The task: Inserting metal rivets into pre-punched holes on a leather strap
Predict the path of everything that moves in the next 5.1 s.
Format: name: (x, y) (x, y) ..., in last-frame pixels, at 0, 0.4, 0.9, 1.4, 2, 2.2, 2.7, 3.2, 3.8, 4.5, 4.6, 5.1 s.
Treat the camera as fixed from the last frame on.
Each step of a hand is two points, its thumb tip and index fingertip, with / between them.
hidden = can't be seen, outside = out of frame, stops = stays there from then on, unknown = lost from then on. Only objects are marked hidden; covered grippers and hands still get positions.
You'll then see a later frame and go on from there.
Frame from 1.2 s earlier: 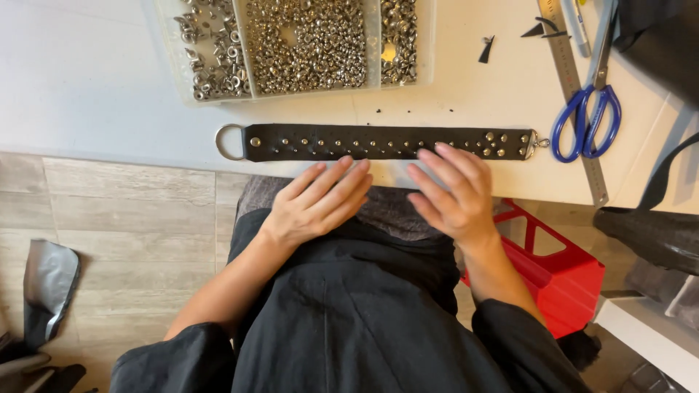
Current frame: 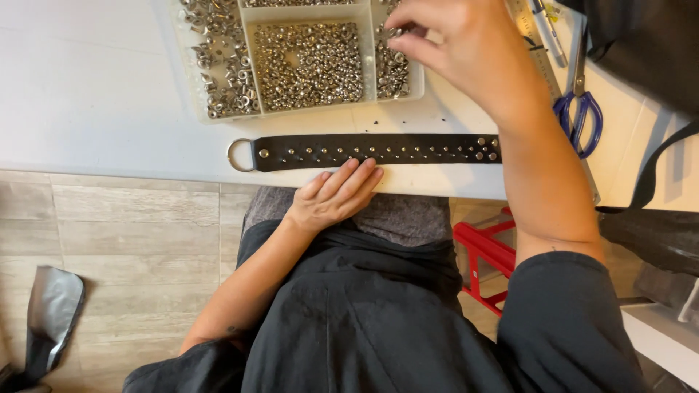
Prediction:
small bunch of silver rivet caps: (395, 33) (450, 109) (447, 103) stops
silver rivet cap: hidden hidden hidden hidden hidden hidden (469, 109) (458, 150) (450, 157) (453, 153) stops
silver rivet cap: hidden hidden hidden hidden hidden hidden hidden hidden hidden (464, 121) (449, 143) (442, 153)
left hand: (374, 191)/(381, 170) (375, 194)/(380, 169) (428, 212)/(437, 189) (453, 193)/(461, 169) (445, 189)/(456, 169) (444, 188)/(455, 168) (423, 197)/(441, 178) (421, 195)/(441, 178) (425, 192)/(442, 175) (415, 194)/(434, 175) stops
right hand: (394, 43)/(395, 32) (445, 113)/(446, 99) (502, 113)/(500, 104) (474, 153)/(475, 154) (468, 150)/(466, 153) (465, 160)/(463, 155) (473, 118)/(478, 111) (460, 148)/(463, 149) (449, 161)/(450, 157) (465, 118)/(465, 121) (454, 140)/(455, 142) (442, 151)/(443, 153)

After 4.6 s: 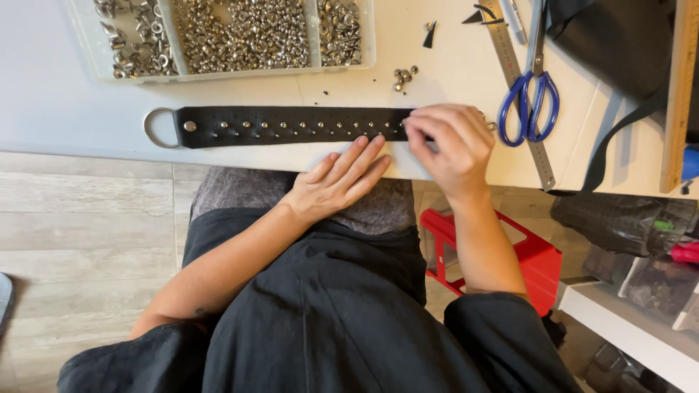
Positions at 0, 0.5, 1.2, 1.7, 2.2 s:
silver rivet cap: (405, 122) (396, 132) (394, 132) (394, 132) hidden
silver rivet cap: hidden hidden (413, 69) (398, 121) (376, 134)
left hand: (370, 179)/(390, 157) (371, 176)/(389, 155) (369, 181)/(383, 162) (361, 177)/(372, 156) (361, 175)/(371, 155)
right hand: (410, 118)/(410, 121) (396, 130)/(397, 132) (415, 84)/(420, 74) (397, 119)/(403, 118) (374, 134)/(376, 141)

